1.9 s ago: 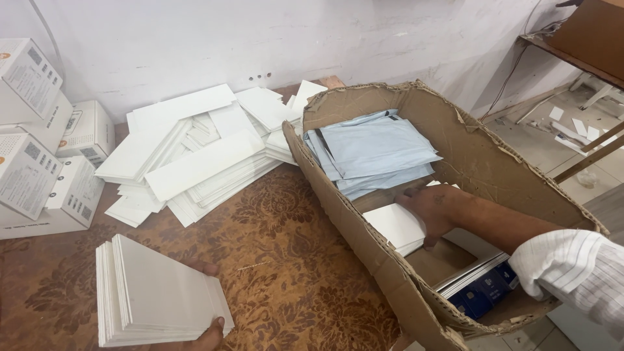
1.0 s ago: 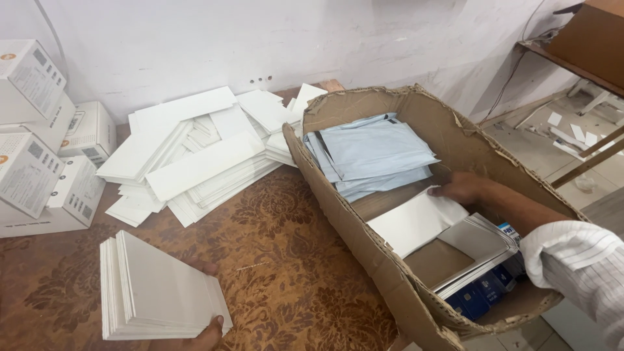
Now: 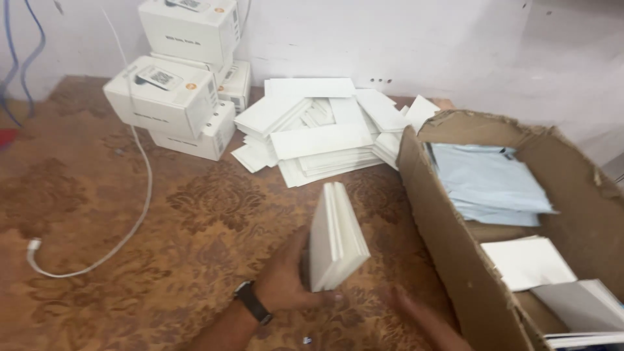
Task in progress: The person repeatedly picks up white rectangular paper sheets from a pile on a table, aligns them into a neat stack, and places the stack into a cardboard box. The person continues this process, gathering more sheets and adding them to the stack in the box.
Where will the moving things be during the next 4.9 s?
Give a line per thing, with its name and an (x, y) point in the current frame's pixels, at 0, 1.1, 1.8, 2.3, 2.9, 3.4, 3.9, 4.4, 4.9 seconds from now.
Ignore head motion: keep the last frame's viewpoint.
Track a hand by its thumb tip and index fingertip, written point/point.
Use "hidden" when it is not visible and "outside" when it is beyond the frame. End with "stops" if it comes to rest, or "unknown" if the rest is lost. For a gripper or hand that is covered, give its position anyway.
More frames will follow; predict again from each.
stack of white paper sheets: (349, 234) hidden (515, 242) (515, 250) (501, 246) (512, 248) (522, 255) stops
stack of white paper sheets: (327, 237) (282, 243) (264, 247) (260, 245) (261, 244) (263, 247) (275, 241) (332, 246) (361, 291)
left hand: (337, 298)/(319, 221) (319, 285)/(297, 230) (315, 267)/(287, 226) (313, 267)/(287, 226) (312, 272)/(289, 229) (314, 275)/(291, 229) (324, 284)/(298, 228) (338, 299)/(318, 222) (338, 333)/(336, 245)

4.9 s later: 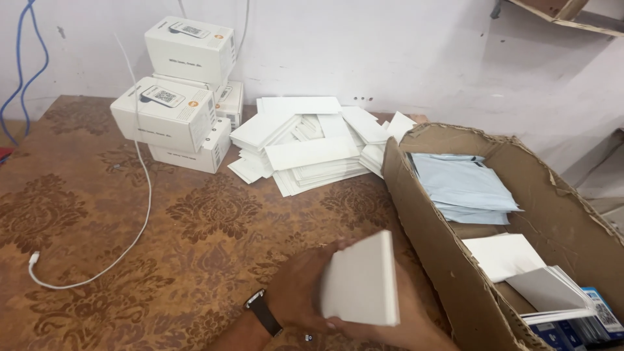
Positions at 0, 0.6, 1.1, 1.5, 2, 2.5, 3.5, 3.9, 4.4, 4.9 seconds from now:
stack of white paper sheets: (361, 281) (524, 181) (479, 250) (492, 254) (479, 257) (476, 258) (494, 245) stops
stack of white paper sheets: hidden hidden hidden hidden hidden hidden hidden hidden (306, 154) (228, 229)
left hand: (339, 322)/(337, 241) (323, 260)/(307, 221) (312, 258)/(300, 235) (312, 265)/(304, 239) (316, 260)/(306, 243) (317, 260)/(305, 245) (324, 259)/(319, 241) (316, 252)/(312, 236) (309, 244)/(302, 226) (271, 223)/(239, 202)
right hand: (338, 325)/(356, 245) (520, 221)/(540, 167) (497, 276)/(469, 229) (485, 235)/(494, 209) (487, 228)/(512, 238) (483, 229)/(506, 233) (511, 162)/(535, 137) (297, 175)/(297, 122) (294, 178)/(301, 165) (283, 214)/(289, 194)

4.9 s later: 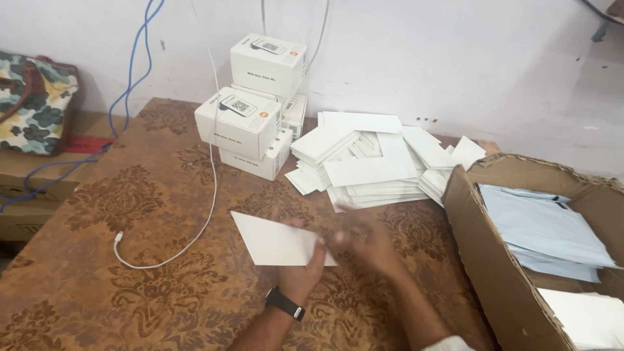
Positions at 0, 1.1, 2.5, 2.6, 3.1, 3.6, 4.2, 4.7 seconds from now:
stack of white paper sheets: (278, 242) (300, 232) (280, 213) (261, 221) (324, 211) (329, 214) (293, 260) (309, 232)
left hand: (321, 242)/(291, 217) (337, 252)/(300, 213) (325, 240)/(285, 207) (318, 234)/(281, 207) (343, 244)/(289, 201) (341, 248)/(295, 206) (349, 261)/(323, 222) (347, 264)/(319, 225)
right hand: (335, 236)/(341, 215) (341, 218)/(340, 205) (331, 259)/(313, 216) (325, 267)/(303, 236) (351, 197)/(372, 170) (356, 204)/(358, 194) (339, 246)/(343, 237) (358, 214)/(371, 177)

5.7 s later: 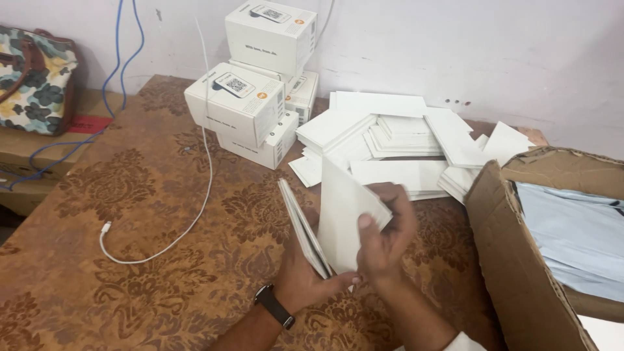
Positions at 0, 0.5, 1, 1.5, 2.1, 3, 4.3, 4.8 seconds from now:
stack of white paper sheets: (304, 230) (337, 224) (358, 259) (341, 233) (331, 228) (327, 230) (327, 227) (319, 228)
left hand: (356, 276)/(323, 211) (347, 282)/(320, 209) (357, 298)/(333, 221) (347, 276)/(322, 219) (349, 267)/(308, 211) (345, 268)/(305, 212) (352, 273)/(302, 205) (346, 267)/(296, 206)
right hand: (364, 212)/(370, 200) (375, 254)/(331, 160) (344, 312)/(331, 206) (367, 188)/(369, 146) (388, 175)/(390, 183) (378, 206)/(372, 155) (366, 230)/(365, 226) (374, 214)/(370, 173)

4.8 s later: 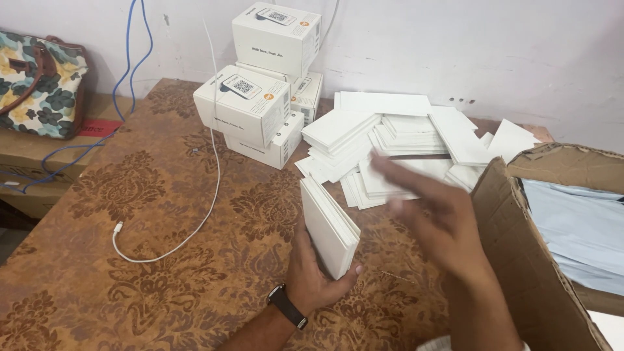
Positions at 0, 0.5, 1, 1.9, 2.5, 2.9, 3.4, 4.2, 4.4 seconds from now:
stack of white paper sheets: (329, 227) (329, 227) (340, 222) (321, 235) (356, 241) (369, 246) (375, 263) (319, 218) (340, 221)
left hand: (355, 266)/(305, 206) (351, 266)/(310, 211) (368, 273)/(320, 207) (363, 284)/(335, 220) (369, 281)/(332, 218) (372, 299)/(349, 229) (368, 308)/(352, 229) (341, 259)/(306, 213) (351, 261)/(318, 208)
right hand: (384, 212)/(379, 172) (392, 189)/(394, 179) (393, 198)/(397, 202) (351, 281)/(329, 210) (367, 293)/(358, 184) (376, 303)/(375, 171) (373, 341)/(353, 200) (384, 194)/(388, 178) (436, 163)/(431, 176)

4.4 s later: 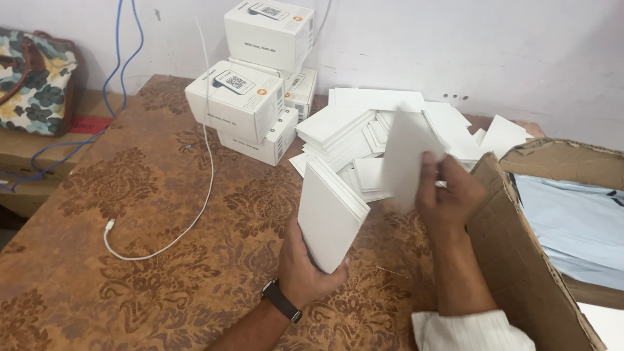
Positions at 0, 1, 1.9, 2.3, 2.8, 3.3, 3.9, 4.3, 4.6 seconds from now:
stack of white paper sheets: (331, 215) (356, 240) (319, 210) (326, 213) (339, 216) (352, 239) (334, 236) (306, 217) (306, 215)
left hand: (342, 256)/(308, 203) (356, 285)/(339, 218) (336, 248)/(293, 205) (348, 253)/(298, 207) (352, 260)/(307, 206) (362, 285)/(335, 217) (347, 275)/(317, 219) (332, 249)/(287, 206) (332, 248)/(287, 205)
right hand: (426, 156)/(421, 169) (339, 258)/(354, 195) (379, 190)/(387, 182) (390, 204)/(383, 215) (388, 215)/(377, 225) (398, 268)/(363, 185) (381, 194)/(382, 150) (365, 210)/(383, 183) (389, 181)/(395, 177)

